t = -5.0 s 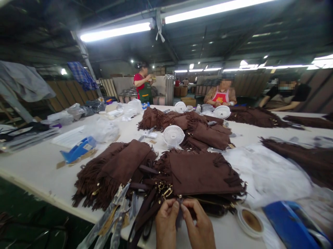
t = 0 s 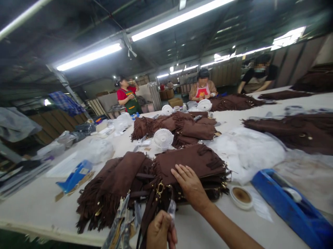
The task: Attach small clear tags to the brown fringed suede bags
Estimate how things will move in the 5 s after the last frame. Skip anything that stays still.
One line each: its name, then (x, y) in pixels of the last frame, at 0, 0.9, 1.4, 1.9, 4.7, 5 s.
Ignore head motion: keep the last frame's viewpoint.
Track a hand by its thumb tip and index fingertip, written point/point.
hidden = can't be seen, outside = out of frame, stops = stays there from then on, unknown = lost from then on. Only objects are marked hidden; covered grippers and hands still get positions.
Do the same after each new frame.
blue tape dispenser: (289, 206) (296, 205) (310, 209) (318, 208) (271, 201) (271, 201)
small clear plastic sleeve: (171, 211) (230, 203) (259, 199) (253, 193) hidden hidden
small clear plastic sleeve: hidden hidden hidden hidden (279, 188) (234, 202)
right hand: (182, 182)/(172, 171) (272, 193)/(282, 172) (293, 192)/(303, 176) (304, 194)/(308, 180) (291, 182)/(298, 192) (242, 202)/(248, 210)

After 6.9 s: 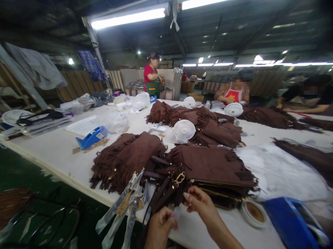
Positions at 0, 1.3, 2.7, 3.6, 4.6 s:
small clear plastic sleeve: (176, 214) (181, 209) (190, 193) (190, 194) (193, 194)
left hand: (175, 218)/(174, 223) (182, 206)/(182, 208) (189, 190)/(188, 188) (190, 183)/(192, 181) (193, 184)/(191, 185)
right hand: (185, 193)/(187, 196) (185, 198)/(184, 197) (195, 191)/(192, 189) (197, 184)/(194, 189) (199, 190)/(194, 189)

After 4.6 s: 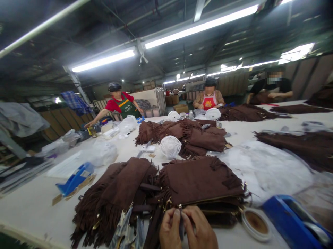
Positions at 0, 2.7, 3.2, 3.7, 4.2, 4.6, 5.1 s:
small clear plastic sleeve: (181, 224) hidden (177, 234) (180, 235) (178, 232) (178, 229) (178, 226)
right hand: (186, 216)/(182, 217) outside unknown

